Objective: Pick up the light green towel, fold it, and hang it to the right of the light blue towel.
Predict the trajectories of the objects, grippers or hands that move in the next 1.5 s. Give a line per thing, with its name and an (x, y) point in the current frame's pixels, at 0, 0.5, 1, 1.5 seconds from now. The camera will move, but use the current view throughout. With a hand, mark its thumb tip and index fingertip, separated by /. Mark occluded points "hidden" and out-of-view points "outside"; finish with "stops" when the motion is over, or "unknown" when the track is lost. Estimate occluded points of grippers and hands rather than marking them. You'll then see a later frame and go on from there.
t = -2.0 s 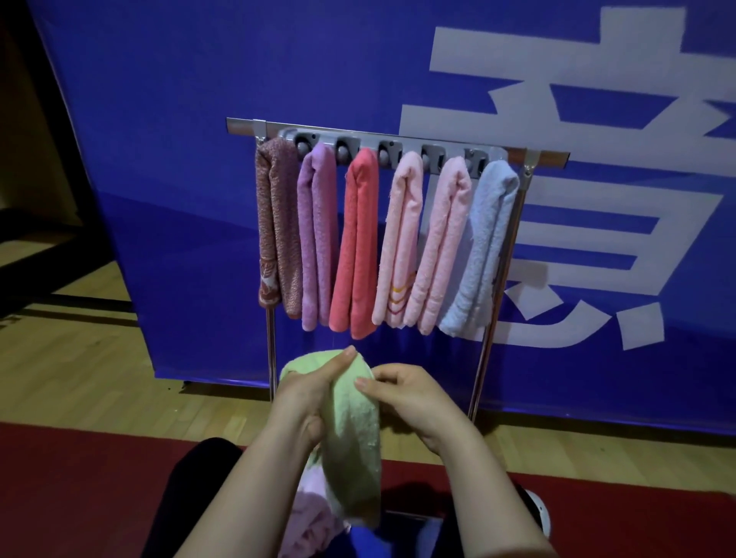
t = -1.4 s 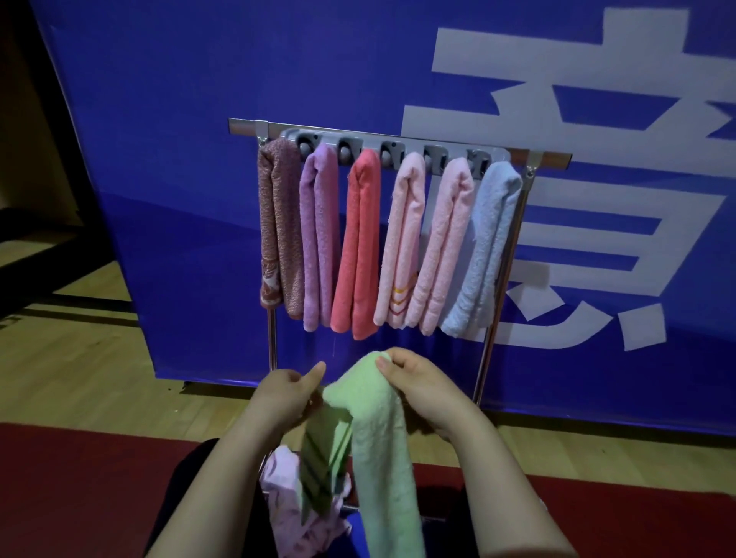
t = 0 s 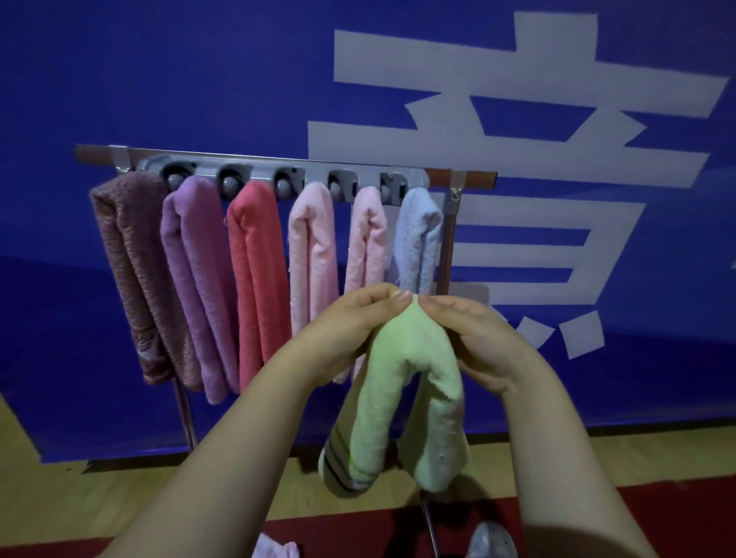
light green towel: (400, 374) (426, 280) (417, 264) (416, 272)
left hand: (410, 296)/(418, 312) (416, 205)/(424, 214) (413, 172)/(417, 187) (406, 181)/(411, 202)
right hand: (421, 300)/(400, 311) (454, 203)/(430, 214) (433, 175)/(415, 195) (429, 181)/(419, 200)

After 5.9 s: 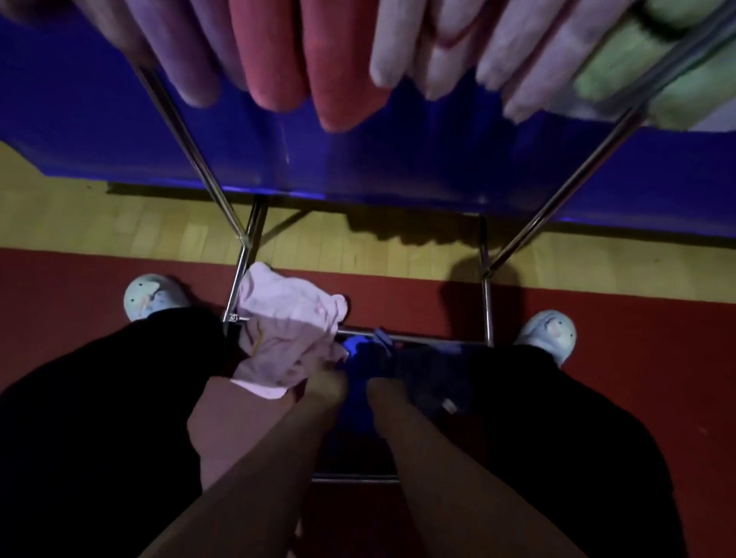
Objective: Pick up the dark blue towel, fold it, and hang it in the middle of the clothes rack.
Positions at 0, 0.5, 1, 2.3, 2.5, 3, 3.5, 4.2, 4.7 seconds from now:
dark blue towel: (435, 374) (435, 374) (396, 380) outside outside outside (234, 525) (390, 489) outside

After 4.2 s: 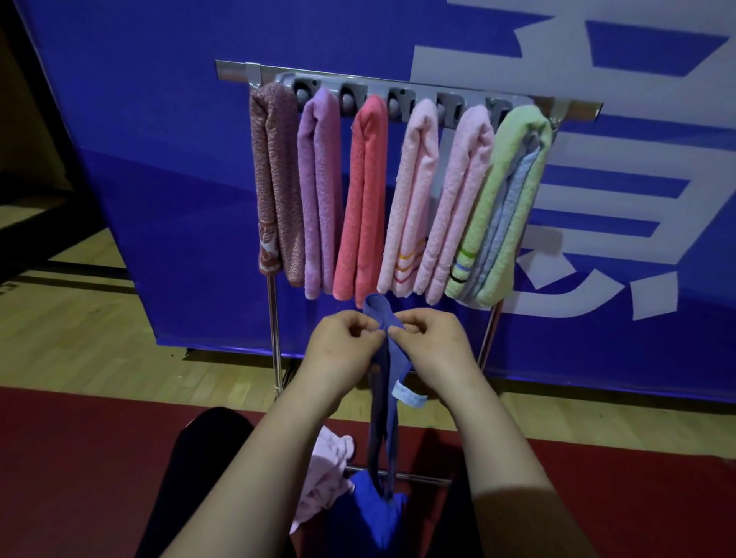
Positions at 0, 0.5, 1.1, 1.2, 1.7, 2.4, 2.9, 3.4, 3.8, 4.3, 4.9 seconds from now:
dark blue towel: (385, 385) (377, 414) (389, 384) (393, 388) (366, 368) (369, 345) (381, 390) (384, 390) (387, 357) (371, 361) (393, 348)
left hand: (377, 332)/(379, 334) (370, 331)/(355, 306) (346, 347)/(345, 320) (341, 344)/(331, 336) (349, 313)/(341, 325) (322, 274)/(331, 281) (380, 302)/(393, 298) (383, 309)/(390, 297) (384, 327)/(380, 314) (379, 319)/(362, 303) (334, 303)/(306, 300)
right hand: (391, 327)/(388, 324) (376, 331)/(378, 302) (409, 317)/(399, 297) (417, 312)/(406, 292) (413, 313)/(409, 305) (413, 307)/(411, 301) (396, 306)/(390, 294) (387, 320)/(396, 308) (404, 290)/(418, 283) (382, 313)/(374, 324) (397, 325)/(387, 325)

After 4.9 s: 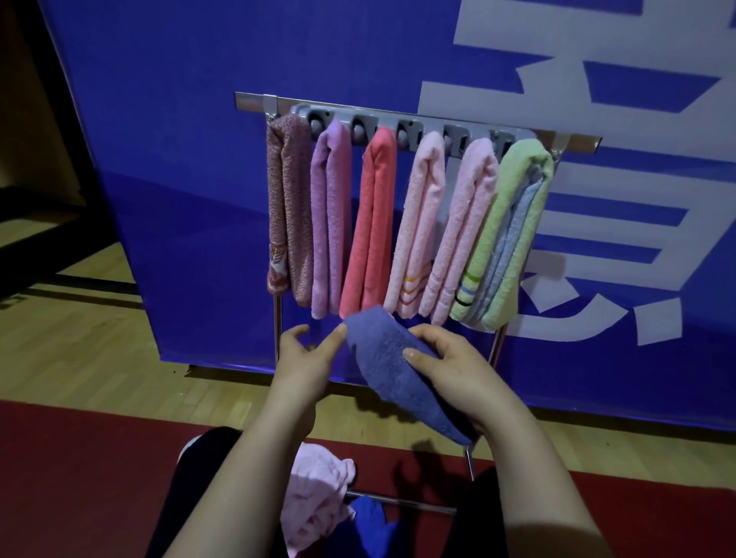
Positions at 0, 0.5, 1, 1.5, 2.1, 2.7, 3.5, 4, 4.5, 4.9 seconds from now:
dark blue towel: (400, 370) (430, 362) (381, 358) (396, 298) (487, 172) (489, 147) (474, 154) stops
left hand: (343, 325)/(315, 321) (364, 382)/(413, 353) (363, 358)/(370, 348) (357, 335)/(378, 308) (468, 185)/(477, 172) (468, 155)/(476, 133) (462, 172)/(459, 165) (457, 183)/(454, 179) (460, 201)/(461, 196) (464, 203)/(461, 178)
right hand: (405, 349)/(395, 348) (436, 332)/(423, 321) (397, 353)/(375, 349) (402, 338)/(404, 344) (497, 200)/(495, 185) (507, 172)/(499, 169) (478, 183)/(478, 181) (480, 201)/(485, 194) (495, 202)/(499, 186) (485, 181)/(487, 178)

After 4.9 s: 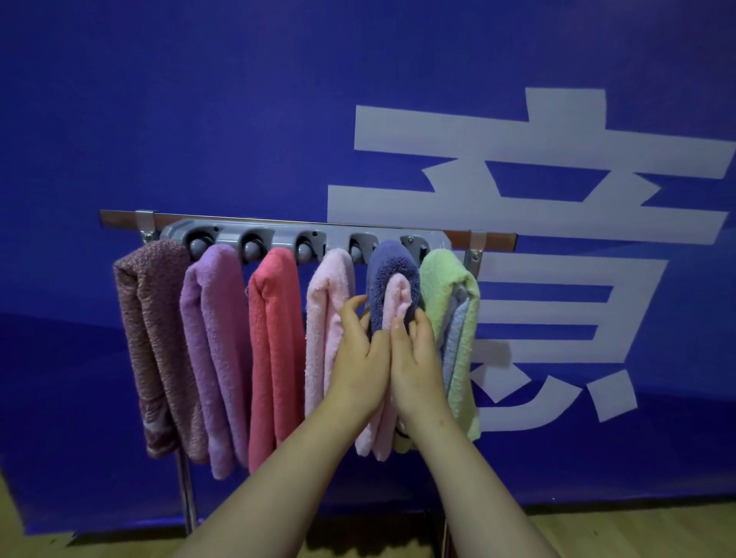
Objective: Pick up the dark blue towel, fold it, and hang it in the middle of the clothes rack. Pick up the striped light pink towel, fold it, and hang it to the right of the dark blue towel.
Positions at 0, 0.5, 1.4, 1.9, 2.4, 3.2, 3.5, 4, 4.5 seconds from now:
left hand: (379, 333)/(372, 302) (374, 363)/(362, 342) outside unknown
right hand: (395, 312)/(402, 298) (416, 373)/(421, 357) outside outside outside outside outside outside outside

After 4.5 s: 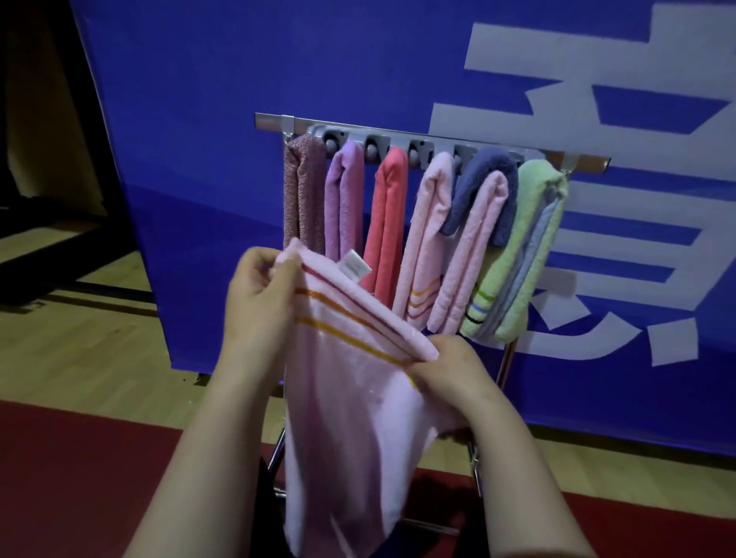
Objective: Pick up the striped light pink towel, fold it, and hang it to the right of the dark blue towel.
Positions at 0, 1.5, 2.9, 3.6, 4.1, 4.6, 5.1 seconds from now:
striped light pink towel: (351, 391) (378, 432) (394, 386) (381, 393) (357, 394) (379, 426) (368, 427)
left hand: (295, 249)/(295, 268) (388, 311)/(385, 327) (363, 343)/(359, 335) (323, 290)/(322, 287) (316, 296)/(312, 295) (359, 325)/(350, 323) (371, 318)/(368, 309)
right hand: (415, 370)/(420, 375) (397, 304)/(381, 329) (437, 283)/(419, 285) (470, 285)/(453, 283) (449, 300)/(440, 293) (415, 333)/(412, 342) (385, 323)/(379, 313)

